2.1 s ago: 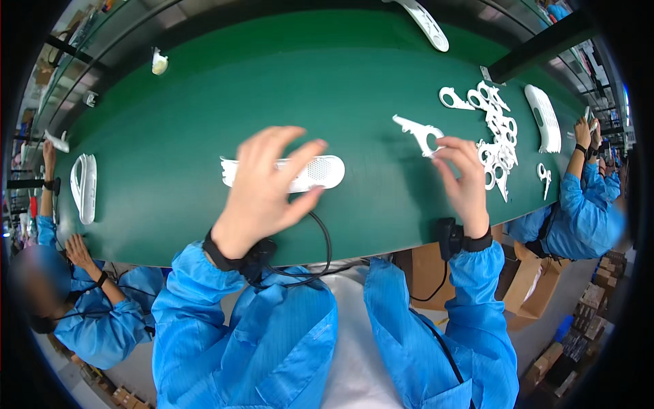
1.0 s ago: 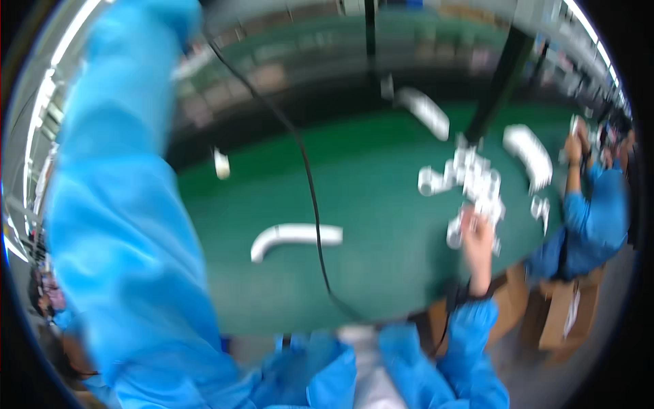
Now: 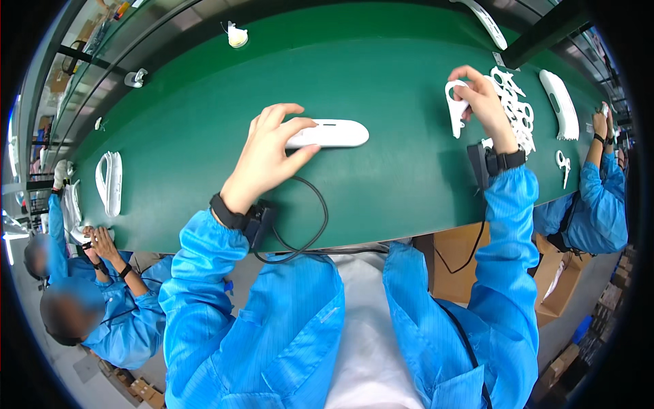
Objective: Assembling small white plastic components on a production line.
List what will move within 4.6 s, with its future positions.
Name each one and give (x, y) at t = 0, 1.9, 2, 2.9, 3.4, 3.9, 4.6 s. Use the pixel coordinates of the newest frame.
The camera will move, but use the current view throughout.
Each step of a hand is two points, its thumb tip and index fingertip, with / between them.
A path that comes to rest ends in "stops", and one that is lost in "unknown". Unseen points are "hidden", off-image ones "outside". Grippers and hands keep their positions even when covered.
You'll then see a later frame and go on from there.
curved white plastic shell: (317, 133) (312, 120) (314, 123) (305, 151) (308, 150) (303, 147) (329, 15)
white plastic ring lever: (456, 104) (475, 110) (464, 105) (342, 140) (339, 143) (333, 141) hidden
left hand: (312, 137)/(308, 116) (310, 132)/(311, 111) (317, 136)/(318, 119) (325, 139)/(330, 133) (329, 161)/(329, 140) (327, 175)/(328, 135) (254, 51)/(239, 40)
right hand: (456, 90)/(448, 80) (474, 128)/(464, 117) (461, 125)/(453, 117) (350, 149)/(350, 140) (348, 153)/(351, 148) (354, 158)/(348, 144) (389, 74)/(377, 67)

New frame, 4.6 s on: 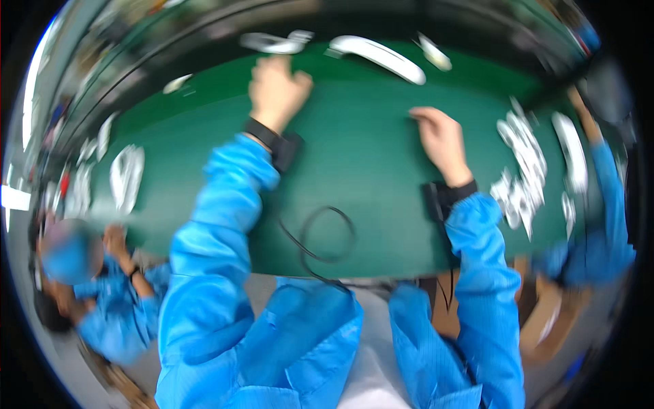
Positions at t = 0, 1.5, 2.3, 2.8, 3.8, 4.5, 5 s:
curved white plastic shell: (273, 43) (374, 218) (378, 195) (372, 190) (379, 195) (366, 40) (509, 49)
white plastic ring lever: (501, 191) (436, 180) (406, 195) (384, 188) hidden hidden hidden
left hand: (301, 76)/(286, 61) (381, 203)/(387, 179) (359, 182)/(376, 160) (365, 179)/(373, 171) (344, 183)/(363, 151) (289, 176)/(284, 154) (230, 230)/(173, 92)
right hand: (425, 120)/(415, 112) (447, 198)/(449, 190) (402, 207)/(404, 198) (391, 197)/(393, 191) (391, 215)/(389, 192) (387, 70)/(390, 61) (401, 177)/(391, 161)

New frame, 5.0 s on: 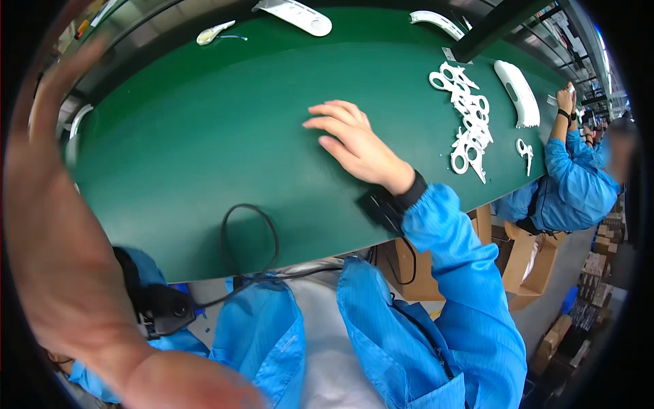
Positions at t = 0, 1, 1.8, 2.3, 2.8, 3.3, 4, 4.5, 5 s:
white plastic ring lever: hidden hidden (462, 168) (462, 168) (462, 168) (464, 166) (308, 134) hidden hidden
right hand: (324, 142)/(310, 128) (449, 156)/(460, 144) (380, 153)/(376, 144) (447, 157)/(470, 104) (456, 223)/(467, 194) (460, 172)/(471, 170) (316, 135)/(323, 132) (429, 178)/(433, 170) (474, 171)/(484, 160)

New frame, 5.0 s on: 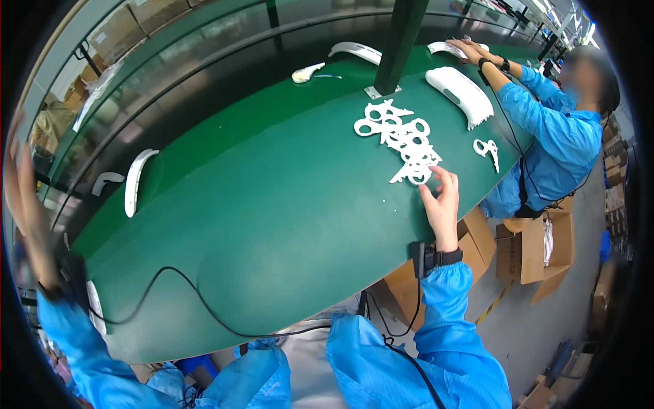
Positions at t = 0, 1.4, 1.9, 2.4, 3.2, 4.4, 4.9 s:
bunch of white ring levers: (412, 174) (412, 174) (409, 174) (382, 196) (351, 189) (309, 194) (260, 187)
right hand: (426, 186)/(431, 173) (424, 185)/(424, 175) (417, 191)/(417, 183) (397, 215)/(397, 205) (391, 198)/(391, 192) (326, 222)/(328, 217) (431, 167)/(439, 158)

